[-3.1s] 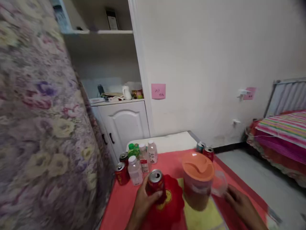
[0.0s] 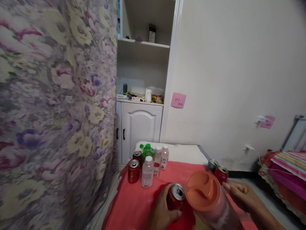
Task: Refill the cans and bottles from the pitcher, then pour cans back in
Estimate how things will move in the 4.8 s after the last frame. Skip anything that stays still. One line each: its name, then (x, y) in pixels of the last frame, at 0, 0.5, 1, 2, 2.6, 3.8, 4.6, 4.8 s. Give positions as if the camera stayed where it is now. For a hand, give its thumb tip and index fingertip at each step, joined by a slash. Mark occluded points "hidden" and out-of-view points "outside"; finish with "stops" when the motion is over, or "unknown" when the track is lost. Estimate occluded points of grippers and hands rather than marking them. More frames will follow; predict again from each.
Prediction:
clear pitcher with orange lid: (210, 204) (211, 206) (212, 206) (214, 206) (216, 207) (218, 207) stops
right hand: (223, 182)/(236, 197) (220, 182)/(235, 195) (218, 182)/(231, 195) (218, 179)/(234, 192) (218, 178)/(234, 191) stops

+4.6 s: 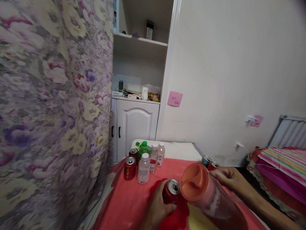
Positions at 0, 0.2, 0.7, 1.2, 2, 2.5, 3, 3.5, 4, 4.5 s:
clear pitcher with orange lid: (211, 199) (211, 199) (211, 199) (212, 199) (212, 200) (212, 200) (212, 200) (212, 200) (209, 200) (203, 199)

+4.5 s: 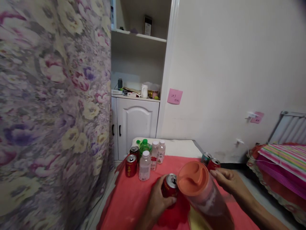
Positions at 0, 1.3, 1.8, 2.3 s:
clear pitcher with orange lid: (204, 194) (207, 185) stops
left hand: (173, 203)/(172, 177) (174, 195)/(169, 176) (176, 197)/(171, 177) (180, 201)/(175, 179)
right hand: (210, 171)/(224, 182) (229, 179)/(230, 193) (232, 187)/(228, 184) unknown

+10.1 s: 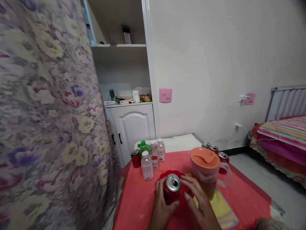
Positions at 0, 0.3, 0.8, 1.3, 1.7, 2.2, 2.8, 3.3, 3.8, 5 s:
clear pitcher with orange lid: (206, 172) (206, 172) (206, 172) (206, 172) (206, 172) (206, 172) (205, 171) (203, 172) (207, 174) (199, 181)
red drink can: (172, 189) (175, 191) (175, 191) (175, 192) (169, 186) (168, 182) (170, 183) (170, 183) (171, 183) (172, 185)
left hand: (179, 200)/(168, 179) (180, 204)/(172, 180) (181, 207)/(174, 181) (182, 207)/(175, 180) (175, 197)/(165, 175) (172, 188)/(163, 174) (175, 192)/(166, 174) (175, 193)/(168, 173) (177, 194)/(169, 173) (179, 200)/(171, 175)
right hand: (186, 194)/(180, 182) (183, 193)/(177, 181) (183, 194)/(177, 182) (183, 194)/(177, 182) (198, 200)/(191, 192) (233, 164)/(231, 160) (225, 163)/(223, 175) (222, 162)/(226, 174) (226, 159)/(231, 173) (205, 157)/(216, 169)

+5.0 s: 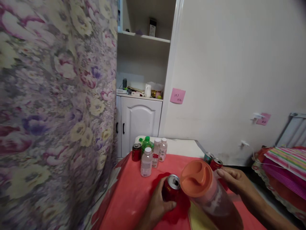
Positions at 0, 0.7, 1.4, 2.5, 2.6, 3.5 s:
right hand: (217, 169)/(225, 185) (213, 168)/(224, 181) (211, 168)/(221, 181) (213, 166)/(226, 177) stops

